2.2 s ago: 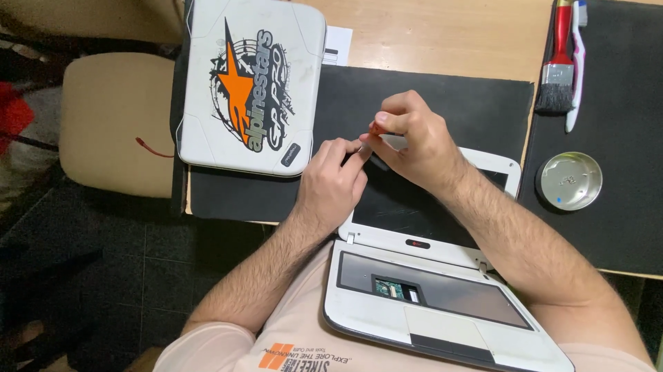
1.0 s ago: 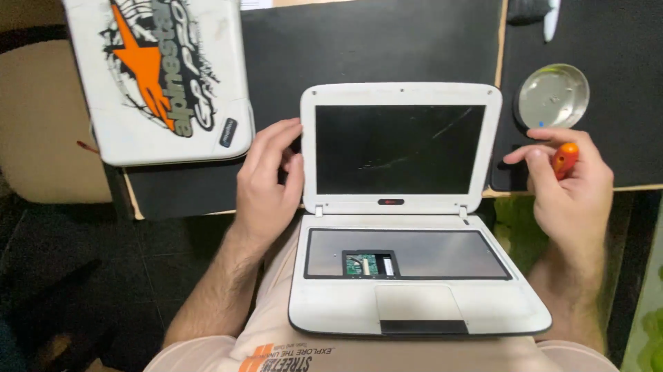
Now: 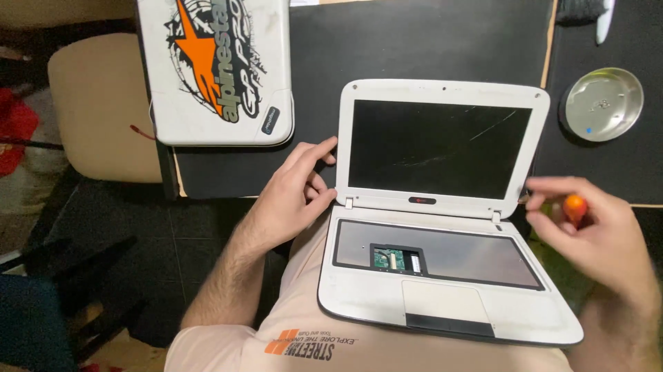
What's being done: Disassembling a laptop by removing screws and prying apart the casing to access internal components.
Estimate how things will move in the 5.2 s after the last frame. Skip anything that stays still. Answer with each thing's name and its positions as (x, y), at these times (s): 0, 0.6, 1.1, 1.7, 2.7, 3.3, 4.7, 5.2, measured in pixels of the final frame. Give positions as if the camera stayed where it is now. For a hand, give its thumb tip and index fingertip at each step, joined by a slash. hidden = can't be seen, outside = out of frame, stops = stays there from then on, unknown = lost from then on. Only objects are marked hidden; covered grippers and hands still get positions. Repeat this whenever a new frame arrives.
small white and dark gray laptop: (430, 215) (432, 194) (432, 146) (427, 130) (431, 120) (438, 128) (442, 78) (442, 78)
orange and red screwdriver: (574, 209) (584, 225) (560, 183) (551, 178) (600, 177) (638, 111) hidden (577, 10)
round metal screw tin: (602, 104) (602, 104) (602, 104) (602, 104) (602, 104) (602, 102) outside outside
left hand: (332, 192)/(338, 141) (330, 217)/(330, 214) (334, 176)/(331, 164) (357, 165)/(329, 145) (345, 151)/(385, 140) (371, 200)/(477, 127) unknown
right hand: (531, 217)/(527, 188) (559, 231)/(542, 219) (518, 179)/(529, 168) (509, 185)/(531, 145) (546, 161)/(590, 188) (575, 135)/(633, 119) (551, 2)/(549, 24) outside

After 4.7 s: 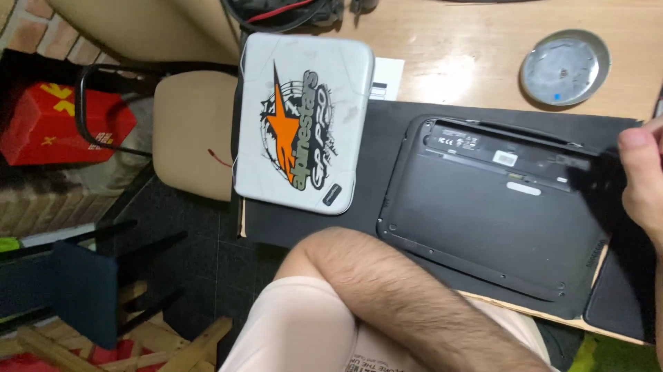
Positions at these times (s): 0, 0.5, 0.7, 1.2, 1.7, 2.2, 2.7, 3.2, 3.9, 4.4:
orange and red screwdriver: hidden outside outside outside (650, 76) (647, 78) outside (627, 152) (640, 168) (620, 181)
right hand: (634, 132)/(631, 148) outside/(633, 123) outside (653, 74)/outside (635, 73)/outside (627, 78)/outside outside (621, 149)/outside (619, 165)/outside (588, 188)/outside

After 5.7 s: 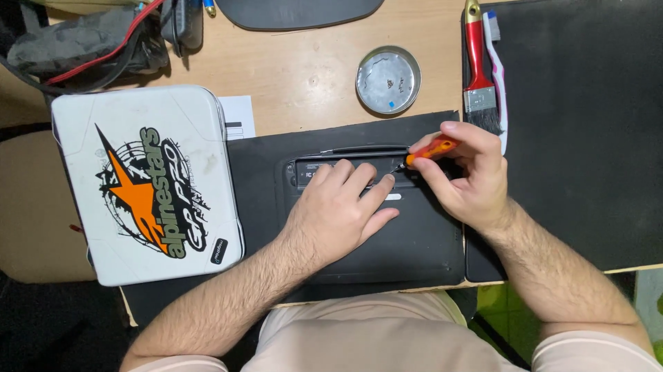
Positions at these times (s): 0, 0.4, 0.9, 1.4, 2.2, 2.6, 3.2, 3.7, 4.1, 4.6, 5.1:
orange and red screwdriver: (429, 151) (430, 153) (432, 154) (431, 152) (412, 170) (411, 171) (414, 170) (413, 167) (408, 169) (415, 169) (414, 169)
right hand: (419, 160)/(447, 122) (423, 159)/(452, 124) (423, 163)/(451, 127) (423, 159)/(450, 122) (403, 167)/(411, 156) (396, 175)/(413, 163) (401, 169)/(422, 161) (400, 167)/(414, 158) (398, 171)/(413, 167) (400, 173)/(427, 161) (401, 168)/(420, 165)

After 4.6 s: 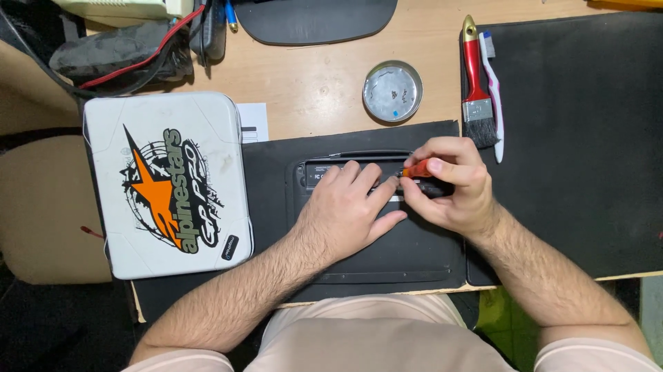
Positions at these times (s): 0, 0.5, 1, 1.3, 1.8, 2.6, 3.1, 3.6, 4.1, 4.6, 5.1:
orange and red screwdriver: (416, 170) (415, 170) (419, 168) (420, 169) (413, 173) (475, 123) (449, 80) (444, 87) (430, 109) (451, 100) (437, 103)
round metal screw tin: (393, 91) (393, 91) (393, 91) (393, 91) (393, 91) (393, 91) (393, 91) (393, 91) (395, 104) (398, 111) (398, 111)
left hand: (402, 212)/(393, 182) (403, 214)/(393, 185) (404, 213)/(395, 182) (403, 213)/(394, 183) (402, 213)/(391, 186) (407, 212)/(397, 174) (404, 208)/(380, 203) (364, 193)/(353, 177) (364, 194)/(354, 182) stops
right hand: (403, 175)/(428, 161) (404, 170)/(421, 165) (403, 171)/(429, 160) (407, 170)/(432, 161) (397, 174)/(419, 164) (458, 124)/(504, 96) (440, 85)/(465, 55) (435, 91)/(457, 64) (422, 116)/(434, 84) (440, 102)/(475, 69) (426, 109)/(452, 79)

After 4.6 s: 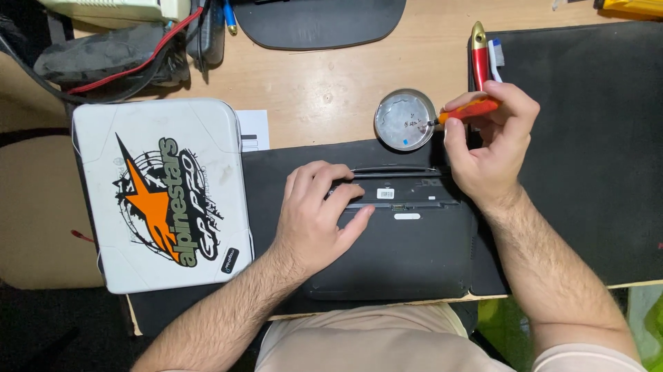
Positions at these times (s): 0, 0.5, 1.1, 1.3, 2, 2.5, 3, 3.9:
orange and red screwdriver: (462, 113) (447, 115) (453, 114) (458, 112) (477, 154) (483, 165) (471, 174) (483, 188)
left hand: (369, 206)/(359, 195) (368, 206)/(358, 196) (368, 205)/(357, 196) (369, 206)/(358, 198) (406, 226)/(397, 205) (419, 201)/(414, 183) (418, 199)/(412, 196) (419, 196)/(410, 194)
right hand: (451, 114)/(489, 83) (435, 121)/(465, 91) (441, 120)/(473, 92) (446, 116)/(481, 87) (465, 159)/(505, 128) (469, 171)/(506, 143) (458, 182)/(497, 143) (463, 195)/(533, 186)

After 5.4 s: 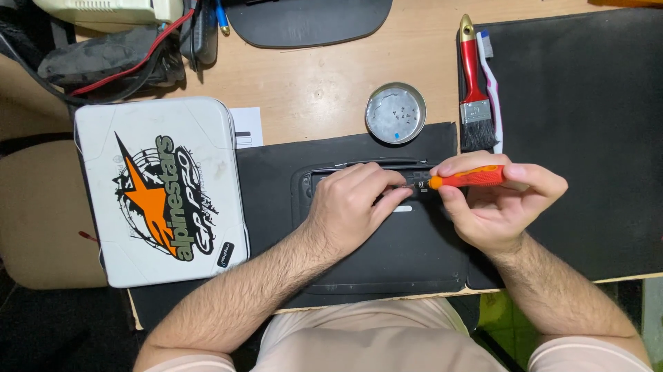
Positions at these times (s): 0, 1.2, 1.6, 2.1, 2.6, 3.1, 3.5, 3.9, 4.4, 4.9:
orange and red screwdriver: (466, 179) (451, 176) (451, 177) (448, 177) (446, 176) (443, 176) (441, 175) (442, 174) (452, 172) (448, 171)
left hand: (407, 188)/(398, 185) (424, 219)/(417, 177) stops
right hand: (441, 186)/(508, 180) (436, 177)/(473, 181) (435, 176)/(469, 180) (432, 177)/(464, 181) (431, 177)/(460, 179) (432, 173)/(453, 174) (426, 173)/(450, 170) (428, 174)/(450, 168) (433, 169)/(467, 167) (430, 172)/(460, 167)

